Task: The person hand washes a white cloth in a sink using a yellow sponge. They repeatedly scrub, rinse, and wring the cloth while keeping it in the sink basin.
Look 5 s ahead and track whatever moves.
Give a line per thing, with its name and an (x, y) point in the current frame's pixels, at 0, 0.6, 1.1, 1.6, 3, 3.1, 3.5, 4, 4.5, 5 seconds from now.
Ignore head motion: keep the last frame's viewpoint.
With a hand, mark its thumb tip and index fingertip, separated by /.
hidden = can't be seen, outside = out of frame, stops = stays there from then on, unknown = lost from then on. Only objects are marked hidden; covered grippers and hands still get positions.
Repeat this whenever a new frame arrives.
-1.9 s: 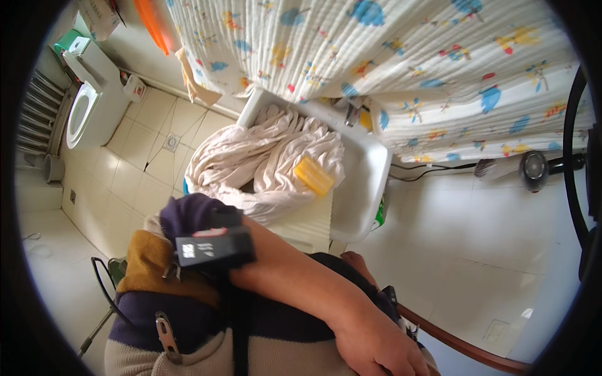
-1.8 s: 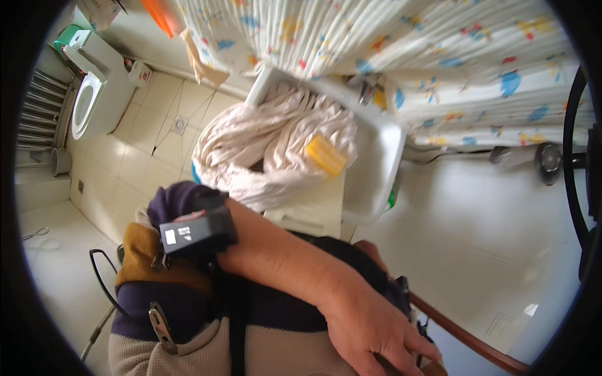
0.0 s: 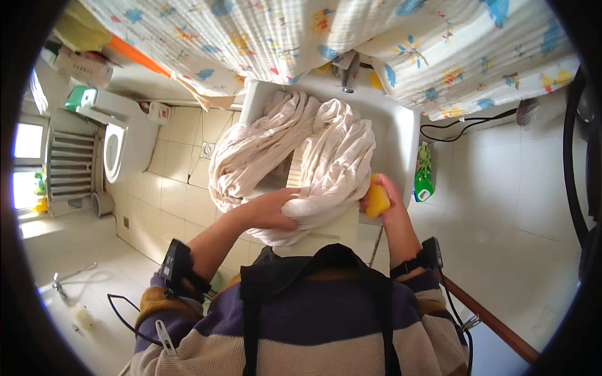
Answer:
white cloth: (301, 166) (287, 188) (290, 175) (241, 164) (290, 192) (279, 179) (277, 162) (276, 155) (279, 158) (259, 169)
yellow soap bar: (376, 198) (370, 203) (337, 146) (273, 196) (387, 152) (358, 136) (316, 112) (307, 117) (345, 132) (409, 165)
left hand: (297, 228)/(303, 198) (306, 231)/(316, 201) (286, 251)/(301, 240) (293, 248)/(300, 234) (263, 193)/(272, 212) (267, 211)/(269, 224) (265, 236)/(261, 223) (263, 228)/(260, 208) (265, 229)/(263, 206) (267, 234)/(263, 182)
right hand: (376, 175)/(363, 178) (381, 180)/(372, 184) (344, 167)/(347, 149) (315, 183)/(314, 170) (389, 116)/(389, 113) (348, 133)/(358, 124) (323, 126)/(330, 120) (321, 142)/(324, 133) (348, 132)/(350, 118) (423, 142)/(417, 136)

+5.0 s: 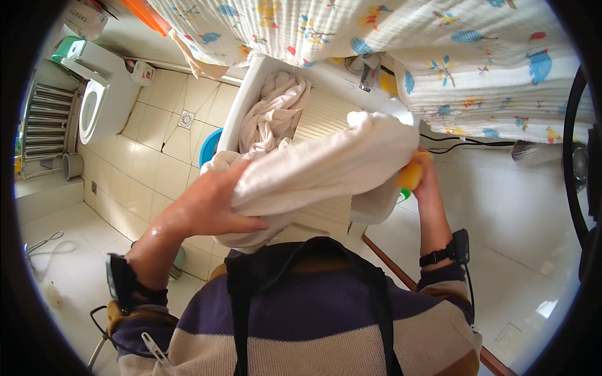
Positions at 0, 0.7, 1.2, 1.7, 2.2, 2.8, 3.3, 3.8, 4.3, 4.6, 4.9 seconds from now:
white cloth: (306, 167) (275, 170) (280, 171) (258, 124) (265, 159) (265, 167) (269, 168) (278, 162) (286, 159) (286, 163) (286, 166)
yellow soap bar: (410, 174) (344, 175) (364, 155) (444, 157) (315, 185) (332, 123) (338, 124) (338, 134) (369, 147) (347, 139) (329, 136)
left hand: (260, 226)/(259, 168) (269, 218)/(268, 197) (271, 235)/(271, 198) (296, 193)/(324, 149) (277, 242)/(292, 221) (281, 234)/(300, 218) (281, 233)/(299, 214) (271, 233)/(292, 212) (270, 228)/(269, 193) (272, 231)/(293, 201) (267, 233)/(293, 204)
right hand: (417, 151)/(412, 144) (304, 165)/(306, 156) (364, 158)/(355, 145) (440, 130)/(446, 118) (319, 176)/(317, 158) (329, 129)/(332, 114) (331, 132)/(332, 118) (331, 142)/(334, 127) (359, 139)/(360, 130) (346, 143)/(339, 132) (324, 131)/(319, 126)

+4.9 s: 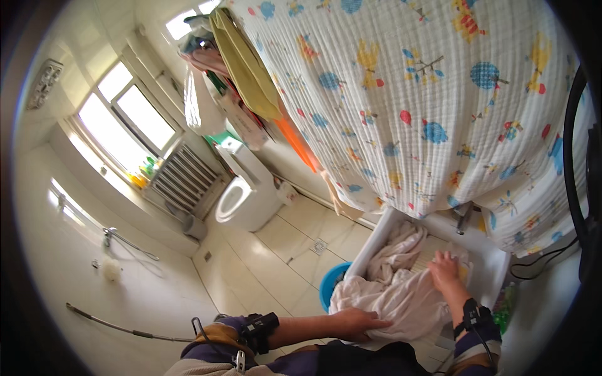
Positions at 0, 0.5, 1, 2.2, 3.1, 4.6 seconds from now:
white cloth: (395, 293) (402, 291) (402, 288) (402, 283) (403, 280) (404, 285)
yellow soap bar: (436, 275) (451, 294) (462, 311) hidden hidden (434, 285)
left hand: (362, 341)/(392, 324) (369, 327)/(382, 304) (356, 330)/(378, 323) (359, 336)/(381, 325) (362, 335)/(382, 319) (362, 334)/(380, 325)
right hand: (433, 271)/(430, 267) (455, 268)/(458, 264) (453, 288)/(457, 280) (406, 309)/(409, 304) (419, 300)/(421, 292) (432, 291)/(437, 279)

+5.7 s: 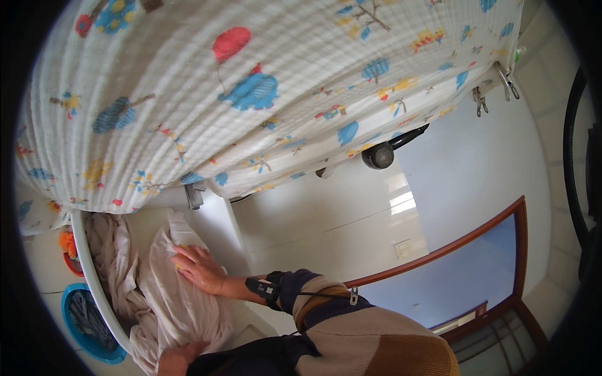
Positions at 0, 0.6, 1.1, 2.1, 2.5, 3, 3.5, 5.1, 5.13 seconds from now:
white cloth: (160, 291) (164, 290) (166, 280) (169, 292) (167, 293) (176, 294) (162, 275) (168, 287) (167, 287)
yellow soap bar: (181, 267) (175, 266) (181, 256) (192, 243) hidden hidden hidden hidden hidden
left hand: (199, 354)/(205, 345) (206, 366)/(196, 342) (208, 368)/(192, 342) (209, 373)/(193, 348) (206, 375)/(188, 351) (208, 352)/(185, 337) (147, 303)/(144, 297) (165, 309)/(149, 301) (165, 309)/(150, 300)
right hand: (183, 271)/(175, 258) (177, 269)/(171, 256) (194, 323)/(185, 314) (190, 246)/(189, 236) (184, 252)/(178, 243) (182, 258)/(184, 259) (180, 270)/(182, 269) (189, 282)/(182, 274) (189, 282)/(183, 274)

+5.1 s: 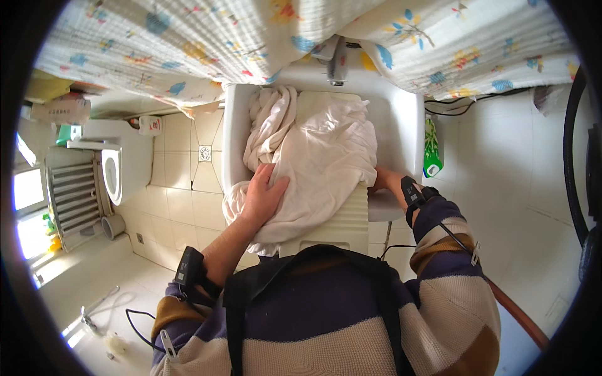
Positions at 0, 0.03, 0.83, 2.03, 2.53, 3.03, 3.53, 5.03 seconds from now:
white cloth: (306, 164) (305, 164) (303, 169) (290, 153) (301, 154) (324, 156) (306, 171) (303, 149)
yellow soap bar: hidden hidden (397, 166) (305, 189) (387, 122) (420, 165) (333, 117) (368, 198)
left hand: (286, 180)/(280, 169) (287, 180)/(281, 169) (295, 156)/(301, 159) (260, 161)/(293, 152) (356, 191)/(353, 172) (329, 115)/(359, 122) (288, 136)/(321, 138) (273, 205)/(261, 179)
right hand: (358, 176)/(358, 167) (359, 177)/(358, 168) (400, 173)/(384, 156) (309, 183)/(305, 170) (377, 123)/(380, 104) (416, 145)/(420, 136) (323, 121)/(329, 113) (368, 187)/(354, 173)

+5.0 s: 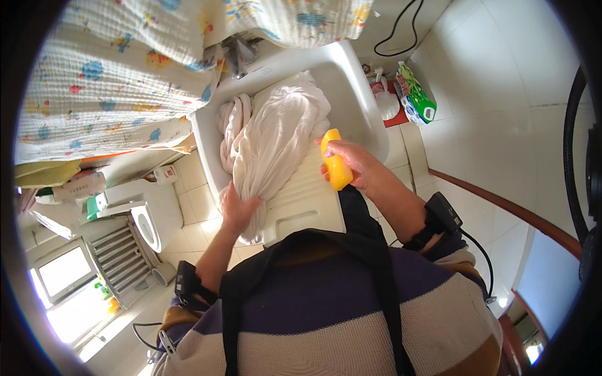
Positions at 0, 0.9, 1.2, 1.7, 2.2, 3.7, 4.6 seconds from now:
white cloth: (268, 141) (275, 139) (266, 135) (278, 155) (290, 150) (273, 149) (264, 173)
yellow soap bar: (336, 161) (339, 161) (336, 165) (348, 161) (359, 166) (363, 122) (261, 123)
left hand: (258, 198)/(243, 180) (277, 188)/(251, 155) (259, 170)/(246, 151) (302, 83)/(298, 73) (263, 215)/(258, 178) (260, 199)/(262, 203) (266, 221)/(265, 220)
right hand: (327, 149)/(315, 143) (330, 148)/(320, 146) (329, 154)/(318, 149) (345, 146)/(334, 140) (354, 155)/(339, 147) (338, 91)/(341, 95) (264, 136)/(250, 121)

